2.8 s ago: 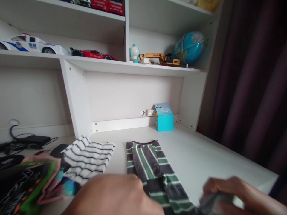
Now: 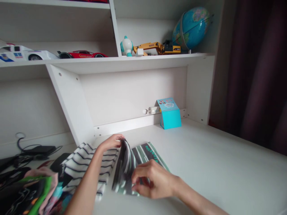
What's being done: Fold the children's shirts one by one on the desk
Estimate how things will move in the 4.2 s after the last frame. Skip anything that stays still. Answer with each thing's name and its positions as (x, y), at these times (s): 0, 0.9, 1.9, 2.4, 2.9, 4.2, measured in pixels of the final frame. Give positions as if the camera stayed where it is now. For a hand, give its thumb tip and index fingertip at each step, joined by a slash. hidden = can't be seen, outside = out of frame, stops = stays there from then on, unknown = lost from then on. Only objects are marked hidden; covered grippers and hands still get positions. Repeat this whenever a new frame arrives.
green and dark grey striped shirt: (137, 162) (161, 162) (164, 159) hidden hidden (238, 155)
left hand: (123, 144)/(124, 141) (137, 153)/(139, 146) (134, 145)/(137, 144) (134, 146)/(136, 143) (134, 147)/(137, 144) (110, 152)/(113, 149)
right hand: (135, 185)/(136, 185) (164, 159)/(163, 153) (152, 167)/(156, 152) unknown

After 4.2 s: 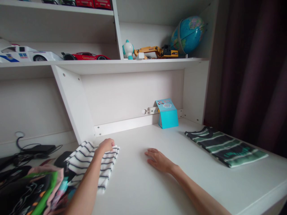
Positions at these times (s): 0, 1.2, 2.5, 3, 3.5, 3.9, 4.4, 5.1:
white shirt with thin black stripes: (91, 162) (133, 155) (182, 205) (145, 131) (156, 167) (157, 165) (155, 174) (156, 176)
left hand: (111, 150)/(114, 147) (148, 155)/(144, 153) (128, 164)/(126, 160) (109, 116)/(108, 113) (141, 177)/(148, 171) (141, 152)/(143, 150) (118, 145)/(120, 141) (134, 170)/(130, 160)
right hand: (149, 161)/(145, 153) (163, 137)/(162, 137) unknown

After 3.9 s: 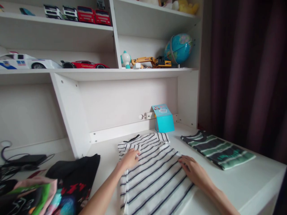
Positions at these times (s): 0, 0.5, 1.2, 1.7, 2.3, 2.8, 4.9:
white shirt with thin black stripes: (155, 170) (153, 176) (151, 173) (149, 170) (149, 172) (150, 173) (161, 170)
left hand: (138, 159)/(141, 156) (115, 152)/(117, 147) (132, 177)/(127, 167) (122, 178)/(119, 167) (123, 178)/(119, 168) (122, 177)/(118, 167) (112, 143)/(109, 146)
right hand: (181, 163)/(177, 162) (193, 163)/(188, 163) (196, 164)/(191, 162) (193, 169)/(188, 169) (192, 171)/(189, 171) (191, 171)/(189, 171) (149, 207)/(144, 207)

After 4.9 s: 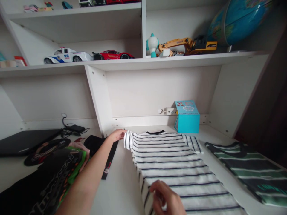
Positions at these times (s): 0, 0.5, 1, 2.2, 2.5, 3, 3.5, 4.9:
white shirt with thin black stripes: (173, 170) (181, 173) (182, 171) (170, 174) (166, 176) (171, 177) (168, 175) (165, 164)
left hand: (129, 131)/(126, 132) (155, 129)/(155, 131) (157, 147)/(156, 141) (147, 137)/(146, 133) (149, 139)/(149, 135) (150, 141)/(151, 138) (151, 142)/(150, 138) (154, 143)/(151, 137)

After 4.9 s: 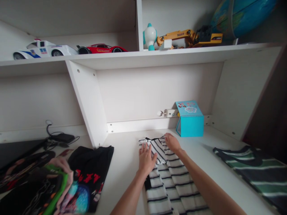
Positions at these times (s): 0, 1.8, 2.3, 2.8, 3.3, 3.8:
white shirt with thin black stripes: (170, 178) outside (176, 190) (180, 160) (191, 193) (194, 187)
left hand: (155, 153)/(151, 145) outside (150, 163)/(150, 160) (154, 144)/(156, 140) outside/(191, 199) (175, 202)/(174, 193)

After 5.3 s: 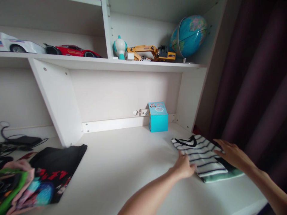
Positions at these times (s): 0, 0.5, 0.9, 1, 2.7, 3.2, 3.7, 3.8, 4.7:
white shirt with thin black stripes: (201, 155) (179, 174) stops
black shirt with red and blue print: (56, 172) (56, 172) (49, 175) (49, 175) (130, 214) (130, 198) (131, 185) (123, 178) (132, 181)
left hand: (197, 166)/(193, 154) (147, 184)/(151, 168) (73, 161)/(75, 161) (70, 158)/(73, 158) outside unknown

